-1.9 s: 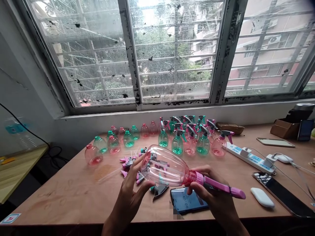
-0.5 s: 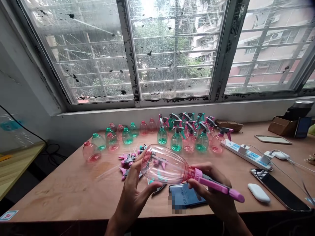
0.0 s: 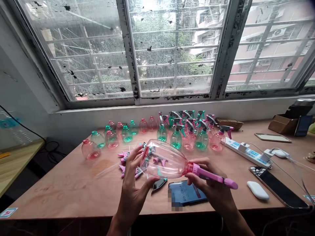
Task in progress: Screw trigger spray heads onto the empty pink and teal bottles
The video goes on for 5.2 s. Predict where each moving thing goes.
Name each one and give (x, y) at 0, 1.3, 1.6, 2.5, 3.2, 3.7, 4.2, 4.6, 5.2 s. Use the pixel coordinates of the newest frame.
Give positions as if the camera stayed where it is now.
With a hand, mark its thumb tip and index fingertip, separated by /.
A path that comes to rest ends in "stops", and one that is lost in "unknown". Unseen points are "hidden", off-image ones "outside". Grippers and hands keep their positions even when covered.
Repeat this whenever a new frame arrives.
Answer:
left hand: (155, 173)/(147, 154) (158, 174)/(148, 156) (154, 168)/(147, 159) (154, 179)/(144, 156) (152, 176)/(145, 153) (155, 179)/(146, 156) (153, 180)/(146, 160) (154, 174)/(148, 153) (156, 175)/(148, 154)
right hand: (185, 174)/(190, 167) (182, 178)/(186, 170) (180, 184)/(183, 170) (182, 183)/(187, 174) (186, 174)/(189, 171) (188, 174)/(190, 171) (187, 173)/(189, 170) (185, 172)/(189, 168) (180, 173)/(186, 167)

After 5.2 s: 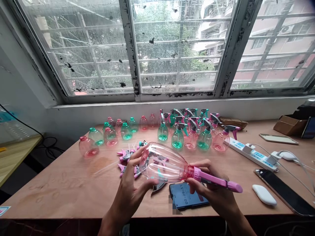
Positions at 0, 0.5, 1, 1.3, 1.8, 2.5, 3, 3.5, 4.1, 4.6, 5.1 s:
left hand: (156, 178)/(148, 154) (157, 177)/(149, 158) (152, 180)/(147, 161) (155, 178)/(147, 154) (154, 181)/(146, 155) (152, 174)/(147, 154) (155, 176)/(146, 154) (156, 174)/(147, 152) (157, 177)/(147, 155) (159, 180)/(148, 161) (161, 181)/(150, 160)
right hand: (185, 177)/(190, 170) (185, 177)/(190, 171) (187, 177)/(190, 175) (185, 177)/(190, 175) (183, 176)/(188, 173) (181, 177)/(187, 173) (182, 175)/(187, 173) (187, 173)/(189, 171) (189, 174)/(192, 171) (192, 169)/(190, 168) (191, 167)/(189, 168)

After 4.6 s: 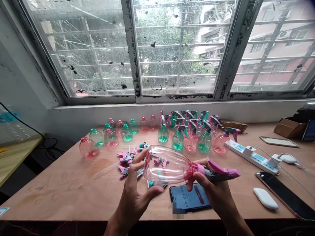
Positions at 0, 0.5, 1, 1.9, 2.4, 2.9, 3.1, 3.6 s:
pink bottle with pink spray head: (174, 166) (174, 165) (173, 167) (176, 167) (173, 166) (168, 179) (164, 171) (163, 142)
left hand: (161, 182)/(150, 162) (162, 183)/(151, 161) (160, 186)/(149, 161) (164, 189)/(153, 163) (158, 183)/(150, 155) (149, 191)/(144, 161) (149, 181)/(147, 156) (137, 162)/(139, 154)
right hand: (193, 171)/(192, 170) (193, 170)/(190, 171) (189, 169)/(187, 172) (190, 178)/(192, 172) (187, 178)/(186, 177) (185, 185)/(184, 187) (182, 178)/(183, 179) (165, 134)/(169, 133)

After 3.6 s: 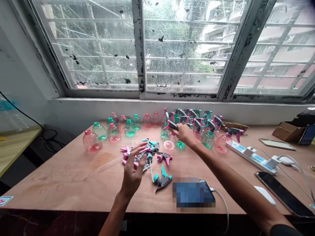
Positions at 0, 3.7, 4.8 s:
translucent pink bottle: (92, 142) (145, 188) (152, 184)
left hand: (145, 156)/(147, 148) (148, 190)/(144, 171) (149, 187)/(149, 174)

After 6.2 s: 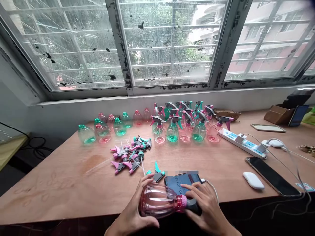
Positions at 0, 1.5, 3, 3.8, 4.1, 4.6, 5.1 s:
translucent pink bottle: (159, 201) (163, 197) (166, 202) stops
pink and gray trigger spray head: (190, 205) (195, 204) (197, 204) stops
left hand: (158, 229)/(153, 178) (157, 213)/(146, 172) (152, 228)/(156, 182) (151, 235)/(156, 182) (153, 233)/(154, 179) outside/(155, 180) (151, 235)/(155, 181)

